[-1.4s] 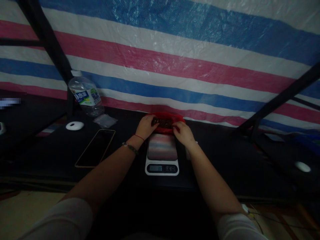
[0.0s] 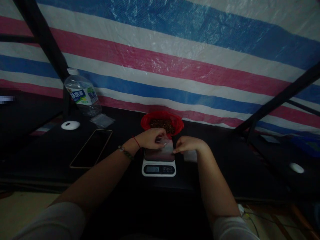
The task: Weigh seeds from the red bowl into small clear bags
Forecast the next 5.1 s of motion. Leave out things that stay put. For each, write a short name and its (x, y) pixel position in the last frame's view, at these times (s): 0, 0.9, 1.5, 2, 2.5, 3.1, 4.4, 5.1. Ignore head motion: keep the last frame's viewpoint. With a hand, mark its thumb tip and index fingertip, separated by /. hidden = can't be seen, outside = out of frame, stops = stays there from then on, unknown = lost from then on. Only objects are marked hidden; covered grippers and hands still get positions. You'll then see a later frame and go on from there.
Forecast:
small clear plastic cup: (163, 141) (164, 143) (164, 143) (164, 143) (164, 143) (164, 143) (150, 120) (152, 122)
left hand: (163, 146)/(166, 139) (160, 130)/(163, 129) (158, 129)/(162, 129) unknown
right hand: (174, 154)/(179, 154) (172, 156)/(178, 158) (170, 170)/(179, 176) (170, 169)/(178, 175) (171, 169)/(178, 175) (172, 170)/(178, 174) (156, 128)/(151, 122) (161, 122)/(158, 123)

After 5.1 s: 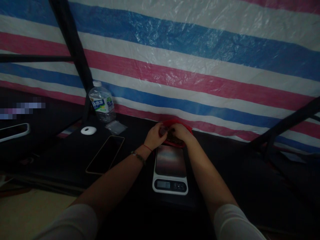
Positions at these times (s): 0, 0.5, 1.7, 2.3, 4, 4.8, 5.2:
left hand: (166, 134)/(164, 124) (169, 137)/(171, 130) (169, 137)/(169, 131) (170, 137)/(169, 133) (164, 133)/(163, 129) (167, 137)/(169, 129) (169, 137)/(169, 129)
right hand: (172, 132)/(168, 132) (173, 130)/(170, 129) (170, 132)/(168, 129) (167, 127)/(166, 128) (179, 137)/(174, 141) (171, 141)/(168, 138) (173, 137)/(170, 137)

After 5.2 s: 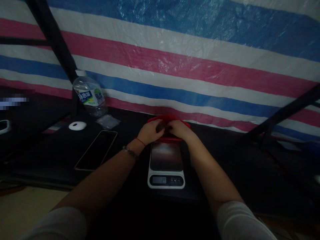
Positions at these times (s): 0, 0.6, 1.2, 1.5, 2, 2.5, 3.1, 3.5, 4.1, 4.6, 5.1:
right hand: (169, 130)/(166, 130) (167, 123)/(165, 122) (169, 123)/(165, 122) (169, 132)/(167, 130) (171, 129)/(168, 129) (171, 128)/(170, 128) (168, 131)/(165, 127) (167, 131)/(165, 128) (170, 124)/(167, 123) (164, 124)/(161, 123) (168, 120)/(163, 120)

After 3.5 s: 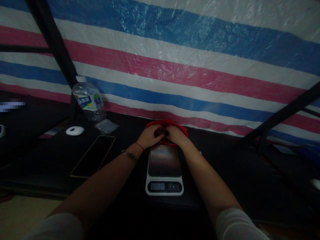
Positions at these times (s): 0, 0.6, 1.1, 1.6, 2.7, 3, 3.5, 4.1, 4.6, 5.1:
left hand: (163, 136)/(163, 128) (161, 134)/(161, 126) (163, 136)/(163, 130) (163, 135)/(162, 127) (160, 131)/(159, 123) (159, 131)/(158, 122) (161, 134)/(162, 126) (163, 134)/(163, 128) (161, 134)/(162, 126) (161, 133)/(160, 123)
right hand: (166, 136)/(163, 133) (168, 129)/(166, 128) (162, 129)/(159, 128) (166, 125)/(162, 124) (164, 137)/(161, 132) (165, 136)/(160, 134) (167, 127)/(164, 125) (162, 129)/(161, 128) (167, 128)/(161, 126) (165, 128)/(159, 124)

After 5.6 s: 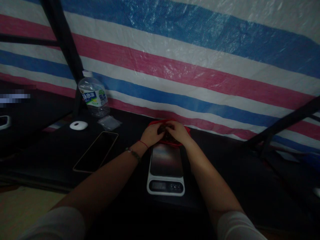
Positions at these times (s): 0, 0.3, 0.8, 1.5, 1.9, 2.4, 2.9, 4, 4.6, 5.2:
small clear plastic cup: (161, 129) (161, 129) (162, 131) (162, 131) (169, 144) (172, 152) (174, 155) stops
small clear zip bag: hidden hidden hidden hidden (195, 163) (197, 163) (198, 164) (172, 125) (169, 133) (171, 134)
left hand: (164, 133)/(165, 124) (164, 132)/(165, 122) (164, 134)/(165, 122) (164, 135)/(165, 123) (170, 151)/(177, 138) (172, 160)/(182, 144) (164, 133)/(169, 132) (164, 129)/(164, 130) (170, 135)/(169, 135) (171, 137)/(169, 138)
right hand: (167, 128)/(163, 125) (168, 128)/(163, 125) (173, 120)/(170, 120) (170, 123)/(168, 122) (182, 120)/(179, 120) (196, 170)/(195, 160) (200, 174)/(194, 170) (182, 131)/(180, 129) (169, 139)/(168, 134) (172, 137)/(169, 136)

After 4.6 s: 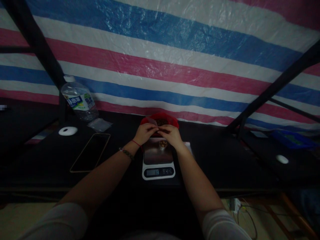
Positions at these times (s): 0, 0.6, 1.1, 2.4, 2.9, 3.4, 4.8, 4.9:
left hand: (158, 129)/(158, 129) (159, 130)/(158, 131) (158, 130)/(159, 131) (158, 131)/(158, 133) (160, 132)/(159, 135) (158, 129)/(157, 132) (160, 140)/(165, 124) (161, 141)/(163, 125)
right hand: (158, 132)/(157, 128) (160, 130)/(158, 130) (158, 132)/(158, 133) (164, 131)/(164, 134) (162, 131)/(161, 135) (162, 131)/(158, 128) (157, 135)/(156, 130) (158, 133)/(156, 131)

